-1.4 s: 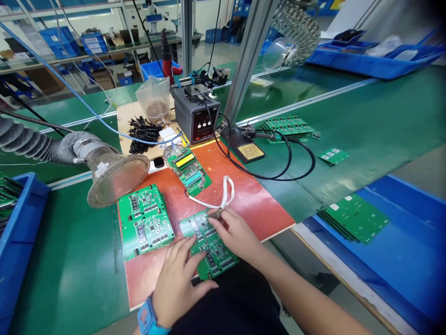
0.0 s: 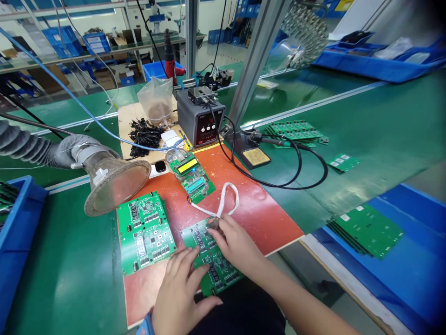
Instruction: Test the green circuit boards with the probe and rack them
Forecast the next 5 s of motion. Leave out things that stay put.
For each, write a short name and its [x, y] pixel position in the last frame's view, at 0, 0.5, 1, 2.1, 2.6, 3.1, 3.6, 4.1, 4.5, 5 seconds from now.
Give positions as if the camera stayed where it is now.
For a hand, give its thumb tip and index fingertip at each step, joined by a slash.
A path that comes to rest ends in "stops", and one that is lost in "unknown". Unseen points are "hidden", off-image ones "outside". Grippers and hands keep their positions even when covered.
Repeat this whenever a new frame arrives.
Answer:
test probe with white cable: [213, 223] [213, 224] [213, 224] [214, 224] [235, 254] [234, 256] [231, 255] [231, 256] [233, 259] [237, 265]
right hand: [212, 228]/[208, 227] [211, 228]/[208, 228] [211, 228]/[208, 228] [212, 229]/[209, 228] [232, 261]/[226, 257] [231, 262]/[224, 257] [229, 260]/[223, 257] [230, 261]/[223, 257] [230, 265]/[224, 258] [232, 268]/[225, 259]

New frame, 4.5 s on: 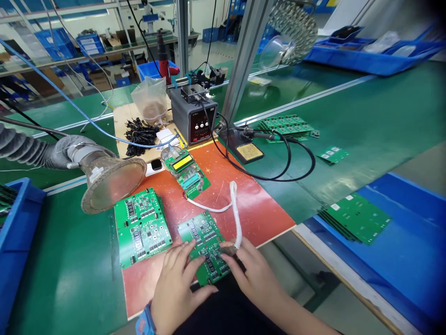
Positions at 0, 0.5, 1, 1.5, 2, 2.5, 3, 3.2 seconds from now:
test probe with white cable: [229, 249] [233, 255] [231, 252] [230, 251] [229, 250] [229, 249] [234, 236] [235, 213]
left hand: [211, 285]/[205, 257] [211, 285]/[204, 256] [211, 284]/[205, 256] [210, 282]/[204, 255] [209, 282]/[203, 253] [212, 280]/[203, 246] [230, 285]/[205, 224] [229, 286]/[209, 217]
right hand: [227, 255]/[221, 249] [228, 258]/[222, 249] [227, 256]/[221, 248] [227, 255]/[221, 247] [226, 253]/[220, 246] [226, 252]/[219, 245] [228, 240]/[222, 234] [229, 219]/[223, 212]

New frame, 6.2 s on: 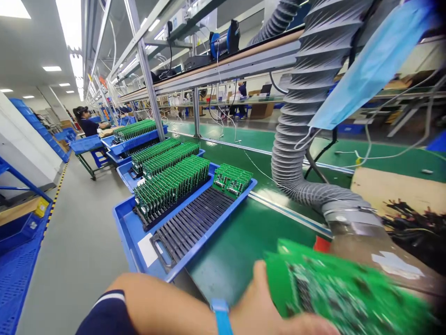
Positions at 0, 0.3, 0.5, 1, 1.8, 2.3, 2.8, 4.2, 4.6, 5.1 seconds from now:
stack of green circuit boards: [341, 293] [227, 186] [217, 186] [214, 195] [215, 194] [216, 192] [219, 190] stops
left hand: outside/[291, 262] [224, 180]/[228, 179] [210, 183]/[218, 187] [200, 180]/[195, 178] [206, 179]/[204, 180] [207, 179]/[205, 179] [209, 178]/[205, 178] [204, 178]/[198, 184] [206, 179]/[202, 185] [201, 179]/[198, 183]

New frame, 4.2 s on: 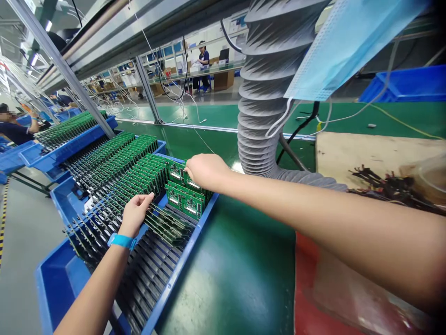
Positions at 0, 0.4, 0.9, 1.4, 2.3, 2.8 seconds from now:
stack of green circuit boards: [169, 226] [172, 222] [172, 223] [173, 224] [159, 235] [157, 230]
green circuit board panel: hidden hidden hidden hidden [164, 216] [138, 175]
left hand: [155, 194]/[152, 201] [156, 196]/[156, 200] [151, 195]/[152, 198] [153, 195]/[153, 200] [143, 212]/[148, 210] [130, 206]/[144, 209]
right hand: [187, 169]/[193, 175] [199, 187]/[196, 189] [185, 207]/[187, 208] [178, 208]/[179, 208] [170, 224]/[174, 228] [159, 180]/[161, 187]

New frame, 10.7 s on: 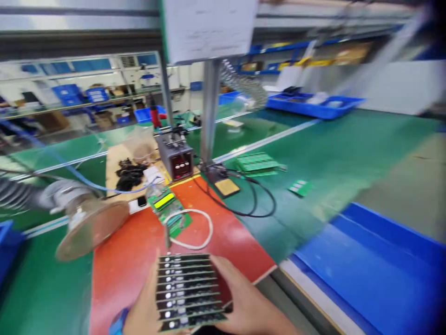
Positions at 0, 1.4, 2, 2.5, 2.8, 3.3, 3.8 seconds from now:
test probe with white cable: [168, 237] [168, 237] [168, 237] [168, 237] [168, 237] [166, 237] [190, 225]
stack of green circuit boards: [190, 290] [205, 291] [205, 296] [205, 297] [211, 296] [207, 305] [207, 305]
left hand: [184, 325]/[166, 262] [183, 314]/[191, 322] [181, 311]/[193, 322] outside/[163, 292] outside/[208, 330] [165, 243]/[166, 252] [184, 249]/[184, 238]
right hand: [208, 322]/[198, 259] [220, 276]/[211, 282] [230, 288]/[220, 289] [242, 282]/[226, 260] [228, 282]/[213, 263] [227, 251]/[221, 239] [176, 230]/[182, 239]

